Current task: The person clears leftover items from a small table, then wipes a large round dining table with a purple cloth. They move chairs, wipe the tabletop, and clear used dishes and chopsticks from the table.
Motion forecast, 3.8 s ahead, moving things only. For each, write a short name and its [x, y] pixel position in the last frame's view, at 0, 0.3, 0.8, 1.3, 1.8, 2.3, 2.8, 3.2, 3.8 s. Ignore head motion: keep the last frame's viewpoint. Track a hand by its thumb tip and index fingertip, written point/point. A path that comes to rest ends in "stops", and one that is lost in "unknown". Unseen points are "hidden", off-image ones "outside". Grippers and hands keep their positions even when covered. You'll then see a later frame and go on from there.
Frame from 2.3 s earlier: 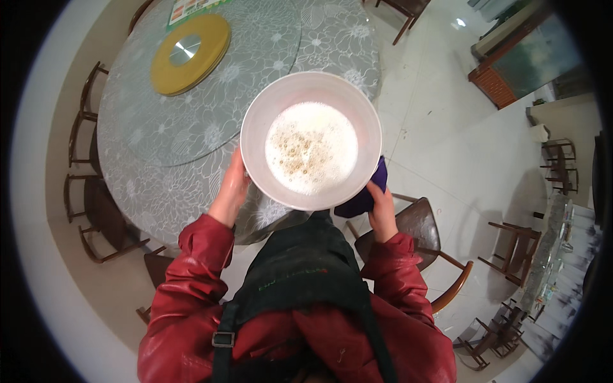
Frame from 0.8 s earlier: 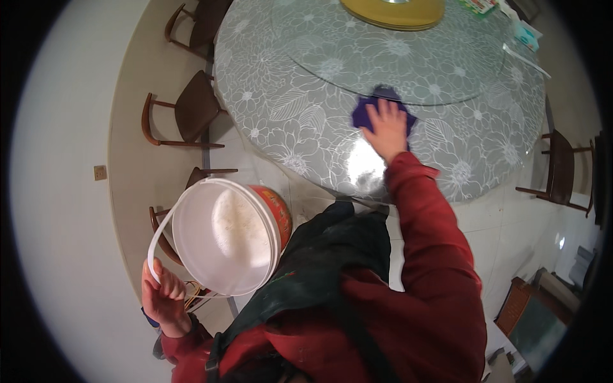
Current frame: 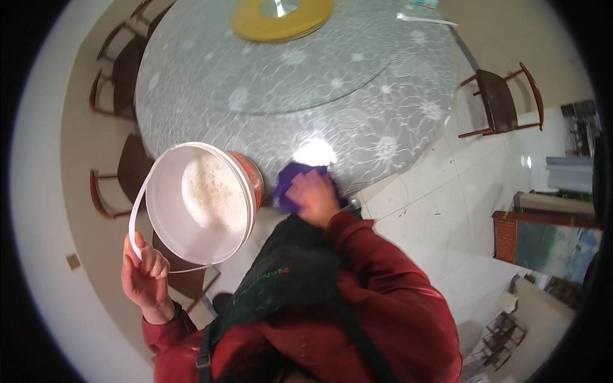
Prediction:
white plastic bucket with orange label: [203, 202] [244, 178] [270, 176] [309, 145] [309, 145] [309, 145] [309, 145] [309, 145] hidden
purple cloth: [302, 186] [385, 148] [398, 127] [481, 73] [497, 57] [464, 14] outside outside outside
long clear plastic wrapper: [427, 20] [427, 20] [427, 20] [427, 20] [424, 27] [415, 77] [424, 103] stops
teal tissue pack: [423, 4] [423, 4] [423, 4] [423, 4] [423, 4] [423, 4] outside [427, 9] [471, 58]
used white paper napkins: outside outside outside outside outside outside outside outside [407, 15]
left hand: [121, 258]/[137, 245] [144, 198]/[165, 190] [217, 151]/[188, 129] [446, 49]/[442, 41] [430, 30]/[429, 26] [446, 72]/[439, 64] [420, 2]/[408, 12] [436, 13]/[431, 21] [477, 60]/[475, 72]
right hand: [308, 202]/[301, 183] [376, 172]/[374, 151] [397, 147]/[390, 127] [480, 68]/[477, 68] [501, 58]/[496, 56] [465, 11]/[460, 10] outside outside [404, 3]/outside

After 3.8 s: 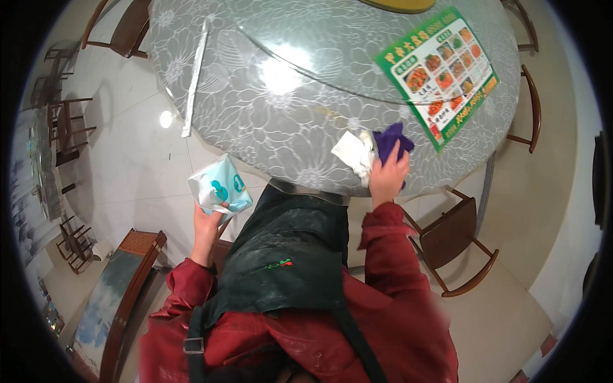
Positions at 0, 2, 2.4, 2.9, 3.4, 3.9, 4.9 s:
purple cloth: [392, 146] [260, 112] [404, 155] [340, 110] [260, 98] [298, 164] [461, 152]
teal tissue pack: [220, 187] [173, 199] [177, 194] [170, 190] [165, 211] [167, 167] [295, 93]
used white paper napkins: [355, 153] [200, 159] [200, 159] [200, 159] [200, 159] hidden hidden
left hand: [224, 205]/[211, 190] [181, 213]/[173, 202] [187, 210]/[179, 196] [179, 203]/[171, 192] [181, 224]/[173, 216] [184, 180]/[176, 168] [412, 115]/[411, 117]
right hand: [378, 159]/[398, 141] [242, 124]/[247, 99] [390, 149]/[407, 142] [323, 118]/[336, 95] [243, 112]/[243, 88] [287, 189]/[282, 182] [463, 159]/[465, 144]

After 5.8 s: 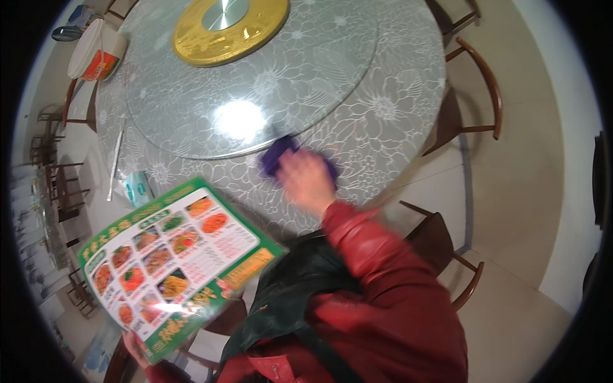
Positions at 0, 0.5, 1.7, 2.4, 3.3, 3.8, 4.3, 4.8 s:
purple cloth: [295, 163] [360, 132] outside [384, 188] [358, 212] [220, 274] [165, 266] [112, 261]
green laminated menu: [172, 266] [152, 252] [218, 204] [218, 202] [208, 199] [210, 197] [210, 197] hidden
left hand: [128, 331]/[128, 316] [127, 312]/[125, 289] [185, 275]/[182, 270] [185, 266]/[184, 263] [218, 244]/[212, 231] [203, 315]/[198, 308] [176, 311]/[174, 305] [135, 292]/[135, 288]
right hand: [294, 176]/[290, 164] [364, 155]/[357, 134] outside [395, 198]/[381, 200] [361, 238]/[345, 221] [225, 288]/[208, 281] [172, 277]/[160, 273] [108, 265]/[105, 263]

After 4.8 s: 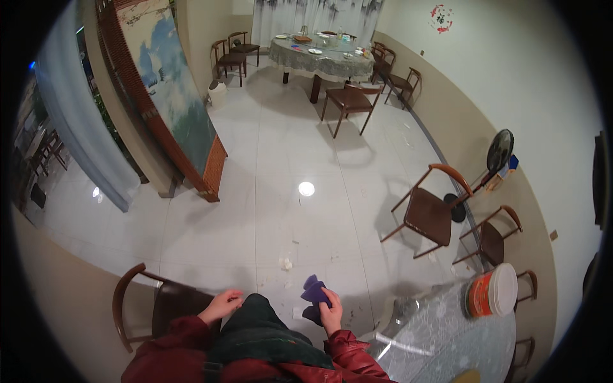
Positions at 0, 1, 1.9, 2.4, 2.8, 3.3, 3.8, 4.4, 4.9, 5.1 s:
purple cloth: [315, 298] [352, 131] [330, 67] [337, 51] stops
white patterned plate: [315, 51] [315, 51] [315, 51] [315, 51] [315, 51] [315, 56] [319, 52] [341, 59] [343, 58] [346, 54]
pair of black chopsticks: hidden hidden [348, 51] [348, 51] [348, 51] [348, 51] [353, 55] [356, 51] [354, 52] [369, 58]
left hand: [240, 300]/[241, 294] [293, 118]/[292, 118] [298, 59]/[298, 60] [301, 54]/[301, 54] [307, 55]/[305, 57] [307, 58]/[306, 59] [313, 53]/[311, 54] [336, 57]/[335, 58] [340, 55]/[337, 52] [350, 49]/[349, 48]
right hand: [322, 303]/[323, 290] [356, 125]/[356, 124] [332, 62]/[333, 62] [338, 48]/[340, 47] [342, 56]/[344, 57] [349, 57]/[351, 57] [352, 59]/[355, 58] [356, 55]/[357, 55] [357, 57]/[356, 57] [371, 63]/[373, 64]

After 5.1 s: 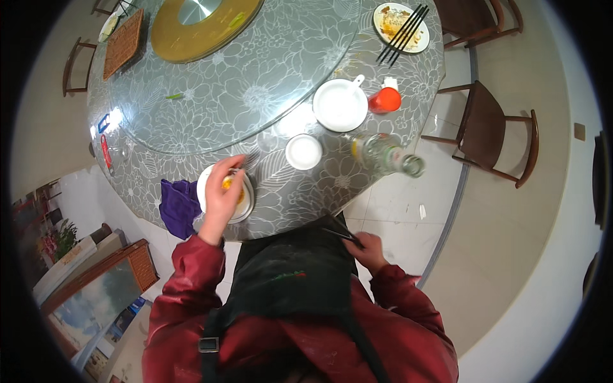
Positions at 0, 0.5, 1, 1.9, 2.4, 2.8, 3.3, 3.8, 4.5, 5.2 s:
pair of black chopsticks: [340, 231] [444, 169] [329, 67] [458, 170] [382, 121] [422, 90] [308, 112] [322, 151] [254, 135] [318, 80]
white ceramic spoon: [347, 96] [347, 96] [345, 103] [386, 152] [346, 133] [375, 115] [309, 169] [310, 161] [280, 173] [229, 203]
small white cup: [304, 152] [304, 152] [304, 152] [304, 152] [304, 152] [304, 152] [304, 152] [304, 152] [270, 173] [223, 199]
clear glass bottle: [383, 155] [383, 155] [383, 155] [383, 155] [359, 171] [381, 157] [331, 239] [273, 263] [258, 260] [285, 235]
left hand: [241, 173]/[241, 158] [284, 194]/[286, 170] [292, 220]/[291, 203] [302, 231]/[302, 214] [349, 170]/[354, 147] [391, 165]/[382, 139] [345, 236]/[329, 227] [283, 262]/[266, 263] [274, 262]/[257, 261] [300, 240]/[286, 238]
right hand: [344, 243]/[349, 243] [422, 184]/[423, 180] [360, 82]/[353, 69] [409, 195]/[413, 192] [373, 150]/[367, 140] [405, 126]/[398, 116] [329, 155]/[323, 150] [333, 166]/[329, 156] [282, 159]/[281, 148] [353, 102]/[345, 92]

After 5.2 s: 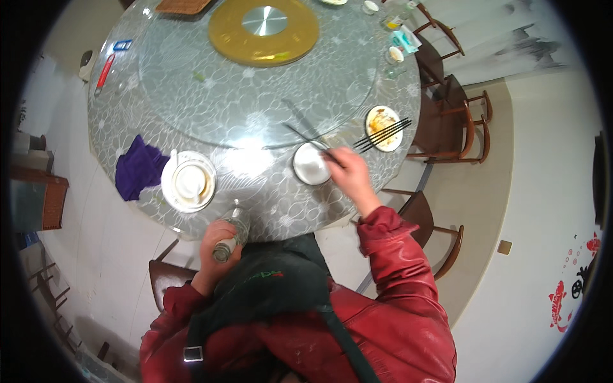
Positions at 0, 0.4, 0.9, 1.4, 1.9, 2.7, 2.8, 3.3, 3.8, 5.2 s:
pair of black chopsticks: [312, 136] [375, 123] [376, 131] [379, 133] [387, 141] [387, 141] [387, 141] [387, 141] [387, 141] hidden
clear glass bottle: [230, 235] [256, 220] [262, 221] stops
shallow white dish: [312, 163] [312, 163] [312, 163] [312, 163] [310, 165] [317, 159] [316, 158] [356, 229] [110, 296] hidden
left hand: [237, 246]/[230, 237] [254, 233]/[242, 221] [280, 260]/[269, 253] [309, 217]/[300, 208] [299, 179]/[290, 176] [310, 157]/[303, 162] [307, 158]/[306, 165] [328, 219]/[346, 201] [118, 283]/[134, 261] unknown
right hand: [326, 162]/[325, 153] [389, 139]/[384, 131] [386, 137]/[386, 132] [393, 143]/[394, 136] unknown

